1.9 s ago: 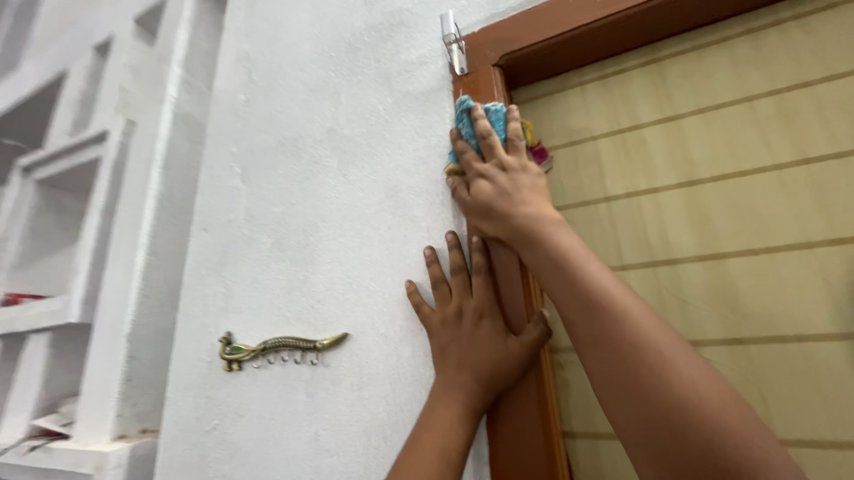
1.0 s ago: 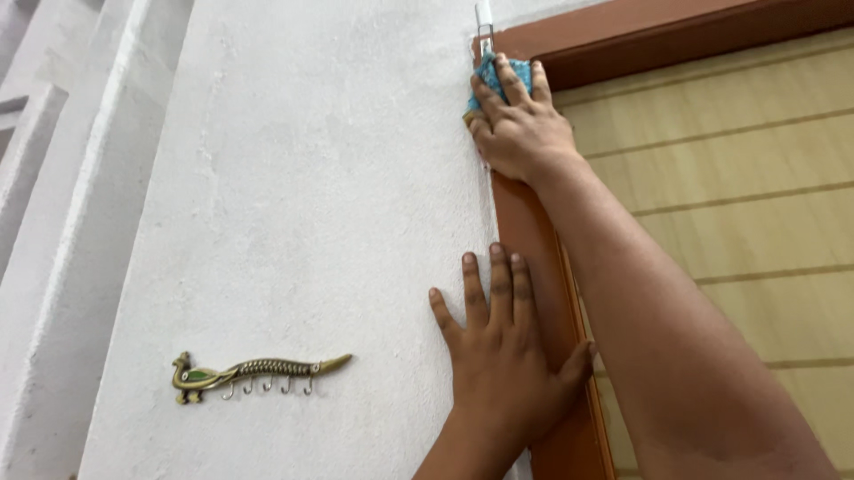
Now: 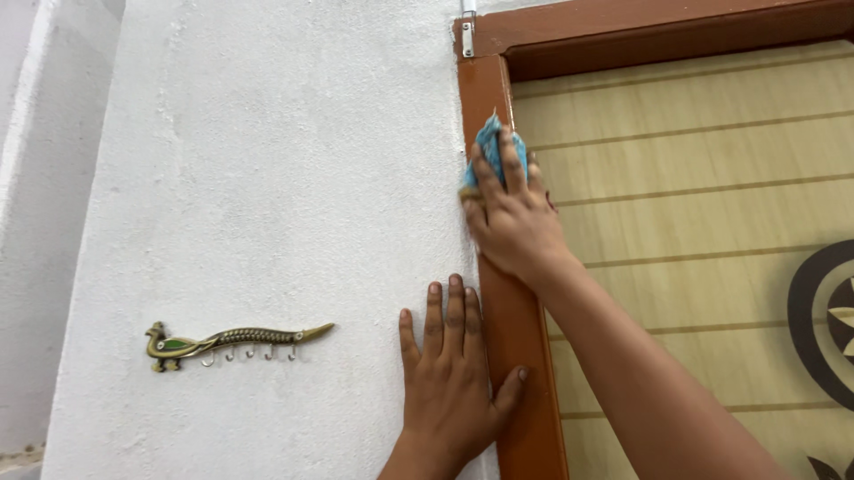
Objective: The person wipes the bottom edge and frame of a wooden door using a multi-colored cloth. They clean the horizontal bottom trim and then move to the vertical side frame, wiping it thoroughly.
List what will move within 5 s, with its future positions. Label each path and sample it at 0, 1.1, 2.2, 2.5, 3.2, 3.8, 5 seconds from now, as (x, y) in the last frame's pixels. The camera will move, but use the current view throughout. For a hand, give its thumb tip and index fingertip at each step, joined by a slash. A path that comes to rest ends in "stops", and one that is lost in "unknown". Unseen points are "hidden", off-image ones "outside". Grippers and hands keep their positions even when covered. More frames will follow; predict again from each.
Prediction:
blue, yellow and pink cloth: (500, 165) (508, 167) (516, 249) (521, 178) (580, 297) (536, 186) (532, 193)
left hand: (521, 366)/(463, 293) (495, 406)/(475, 322) (485, 410)/(468, 326) (489, 401)/(475, 322) (532, 333)/(497, 273) (566, 398)/(530, 316) (554, 349)/(498, 300)
right hand: (470, 199)/(476, 146) (481, 208)/(485, 152) (493, 301)/(487, 236) (502, 221)/(514, 163) (525, 340)/(555, 265) (496, 202)/(531, 149) (486, 216)/(520, 155)

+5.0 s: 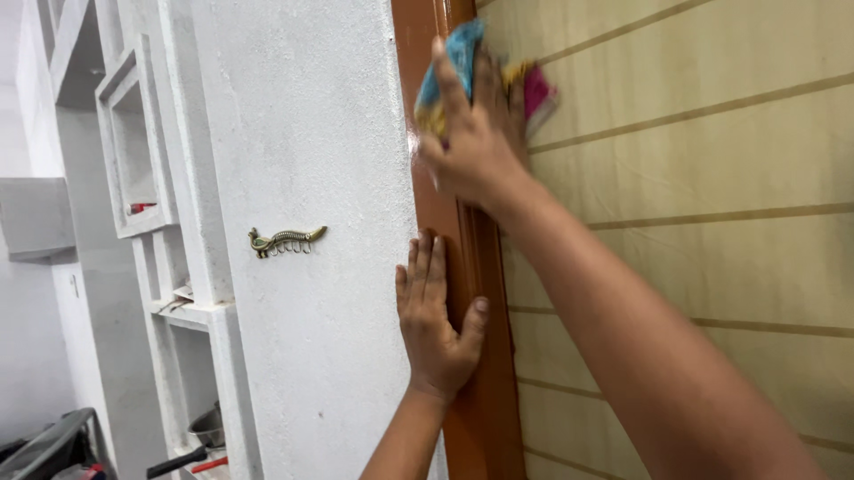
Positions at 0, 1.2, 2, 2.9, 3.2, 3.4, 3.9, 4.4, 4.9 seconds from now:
blue, yellow and pink cloth: (478, 87) (493, 245) (500, 339) (504, 319) (503, 403) (502, 402) (455, 251) (477, 406) (448, 217)
left hand: (480, 298)/(437, 241) (449, 371)/(422, 318) (426, 398)/(399, 350) (432, 425)/(418, 370) (425, 422)/(413, 364) (423, 420)/(414, 362) (411, 421)/(405, 363) (419, 438)/(415, 367) (419, 430)/(412, 366)
right hand: (423, 138)/(442, 40) (436, 290)/(449, 216) (445, 383)/(468, 313) (439, 346)/(477, 286) (442, 436)/(473, 382) (442, 436)/(468, 379) (401, 292)/(400, 238) (438, 463)/(427, 420) (425, 268)/(399, 201)

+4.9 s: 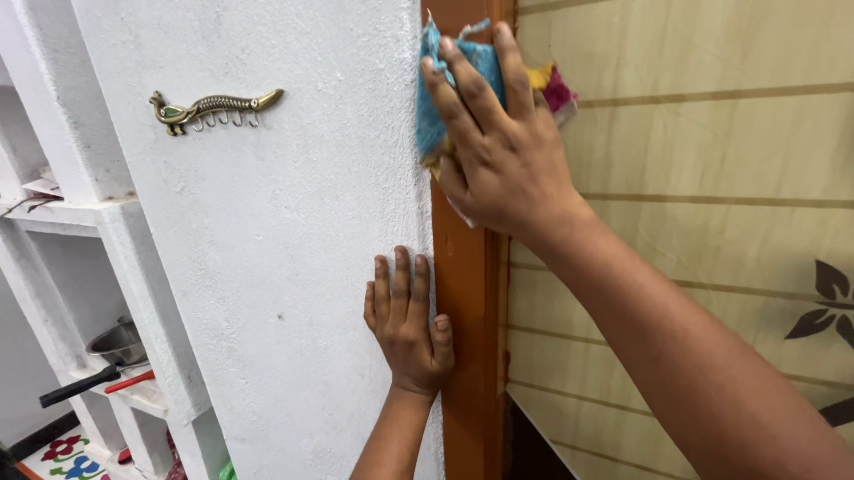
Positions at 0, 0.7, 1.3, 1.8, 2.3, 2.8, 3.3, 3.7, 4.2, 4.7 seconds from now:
blue, yellow and pink cloth: (480, 93) (488, 311) (469, 135) (478, 285) (464, 135) (484, 305) (508, 89) (527, 256) (524, 286) (505, 317)
left hand: (439, 311)/(421, 258) (430, 323)/(421, 260) (426, 312)/(417, 259) (422, 321)/(415, 258) (424, 308)/(412, 259) (423, 327)/(419, 261) (440, 308)/(417, 262) (434, 317)/(419, 264) (433, 320)/(422, 267) (421, 331)/(424, 272)
right hand: (448, 152)/(430, 73) (451, 370)/(438, 334) (436, 185)/(428, 141) (444, 339)/(437, 303) (435, 193)/(418, 133) (456, 357)/(447, 313) (444, 100)/(467, 58) (468, 291)/(520, 230) (472, 310)/(522, 251) (457, 348)/(486, 302)

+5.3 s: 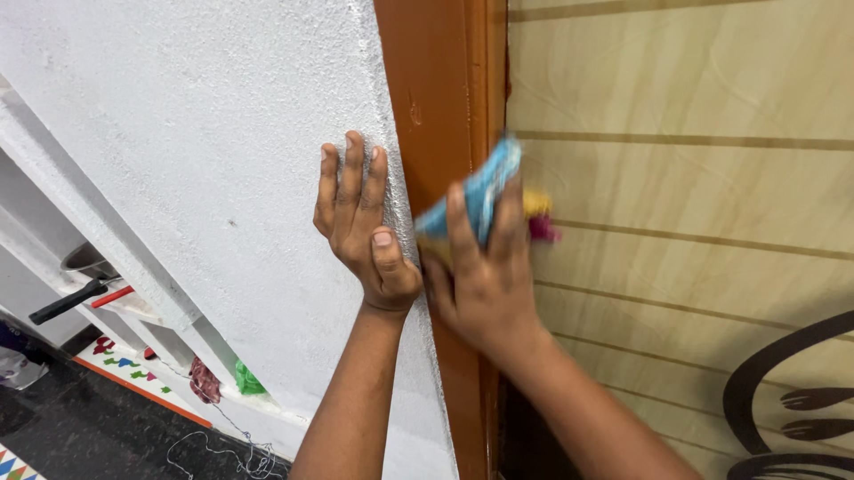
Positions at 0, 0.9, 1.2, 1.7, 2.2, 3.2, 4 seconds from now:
blue, yellow and pink cloth: (486, 205) (475, 272) (449, 117) (480, 296) (454, 174) (436, 187) (463, 149)
left hand: (381, 224)/(380, 148) (360, 226)/(357, 141) (359, 222)/(357, 138) (368, 202)/(368, 123) (362, 209)/(357, 129) (398, 266)/(370, 215) (415, 275)/(392, 233)
right hand: (425, 254)/(457, 197) (427, 312)/(438, 273) (401, 189)/(409, 104) (432, 331)/(439, 299) (411, 241)/(404, 183) (396, 244)/(386, 190) (421, 217)/(414, 156)

